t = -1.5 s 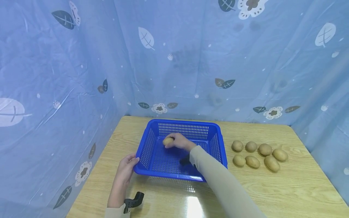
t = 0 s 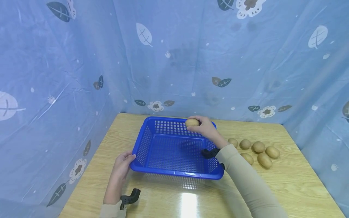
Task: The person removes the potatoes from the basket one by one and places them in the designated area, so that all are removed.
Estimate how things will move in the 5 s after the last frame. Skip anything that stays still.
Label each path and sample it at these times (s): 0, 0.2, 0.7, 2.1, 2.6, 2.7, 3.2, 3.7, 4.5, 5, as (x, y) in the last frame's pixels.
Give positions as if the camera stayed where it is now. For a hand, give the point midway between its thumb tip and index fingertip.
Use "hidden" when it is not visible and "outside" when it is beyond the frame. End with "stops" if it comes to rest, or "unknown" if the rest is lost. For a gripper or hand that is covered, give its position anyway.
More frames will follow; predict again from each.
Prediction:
light brown potato: (192, 123) (198, 122) (224, 121) (284, 163) (282, 166) (281, 166) (282, 165) (282, 165) stops
right hand: (188, 124) (194, 122) (220, 121) (283, 161) (281, 162) (281, 162) (283, 162) (284, 161) stops

